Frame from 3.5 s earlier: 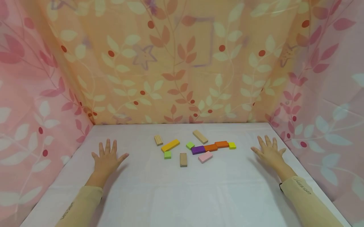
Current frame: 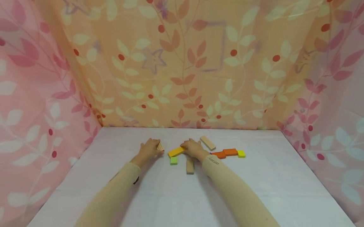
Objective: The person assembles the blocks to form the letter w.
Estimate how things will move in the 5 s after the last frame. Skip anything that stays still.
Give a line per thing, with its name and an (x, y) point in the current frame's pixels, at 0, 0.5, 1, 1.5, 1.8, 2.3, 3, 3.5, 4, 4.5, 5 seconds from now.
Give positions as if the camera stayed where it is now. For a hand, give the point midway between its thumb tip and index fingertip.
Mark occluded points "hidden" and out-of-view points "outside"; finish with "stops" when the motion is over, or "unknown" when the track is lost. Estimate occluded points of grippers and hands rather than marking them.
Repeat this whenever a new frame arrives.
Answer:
striped wooden block: (160, 147) (156, 157) (159, 160) stops
long yellow block: (177, 151) (177, 152) (177, 152) (177, 150) (176, 153) (175, 170) (168, 177) (166, 177) (163, 175) stops
left hand: (160, 148) (157, 158) (160, 162) (157, 160) stops
right hand: (180, 150) (181, 151) (182, 152) (182, 152) (181, 156) (179, 173) (169, 184) (167, 183) stops

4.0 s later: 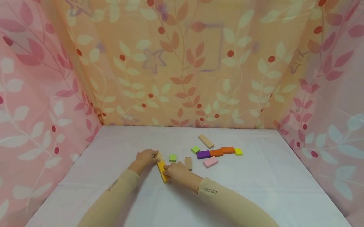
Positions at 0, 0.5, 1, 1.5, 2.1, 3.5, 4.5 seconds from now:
green square block: (173, 158) (173, 158) (173, 158) (173, 158) (172, 158) (177, 179) (175, 183)
right hand: (164, 179) (165, 179) (165, 178) (167, 171) (173, 159) (177, 183) (173, 183)

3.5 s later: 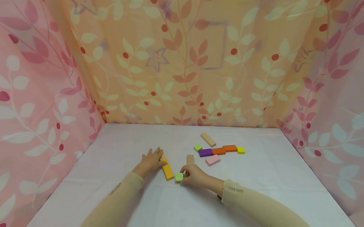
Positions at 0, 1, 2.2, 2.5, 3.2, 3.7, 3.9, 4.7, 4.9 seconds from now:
short plain wooden block: (191, 160) (191, 160) (191, 160) (191, 160) (190, 161) (191, 162) (187, 164) (186, 171) (186, 171)
right hand: (179, 180) (176, 181) (182, 164) (186, 160) (190, 160) (190, 162) (188, 164) (184, 170) (184, 170)

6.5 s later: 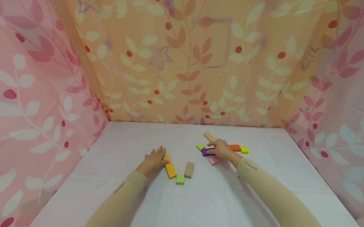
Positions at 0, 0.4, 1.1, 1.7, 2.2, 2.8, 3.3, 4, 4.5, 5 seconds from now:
purple block: (207, 152) (207, 152) (208, 153) (199, 150) (193, 157) stops
right hand: (207, 150) (209, 151) (210, 153) (201, 145) (192, 151) (193, 155) (193, 156) (197, 149) (200, 148) (202, 149)

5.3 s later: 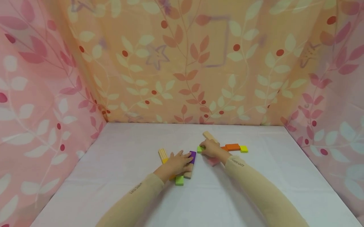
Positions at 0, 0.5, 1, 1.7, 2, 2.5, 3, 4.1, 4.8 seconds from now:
pink block: (213, 161) (213, 161) (213, 161) (214, 160) (214, 162) (211, 161) (206, 162) stops
right hand: (200, 151) (199, 151) (203, 150) (213, 161) (214, 163) (209, 161) (205, 160) stops

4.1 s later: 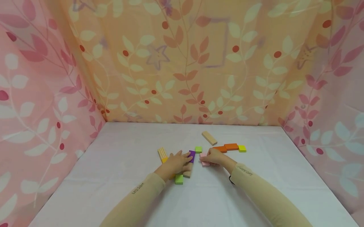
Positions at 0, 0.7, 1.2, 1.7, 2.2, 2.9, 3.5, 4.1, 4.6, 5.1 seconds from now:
orange block: (220, 149) (220, 149) (220, 149) (220, 149) (220, 149) (220, 149) (220, 149) (222, 148) (223, 150) (219, 165)
right hand: (204, 159) (204, 161) (204, 160) (204, 160) (205, 160) (207, 159) (221, 148) (220, 151) (222, 151) (219, 167)

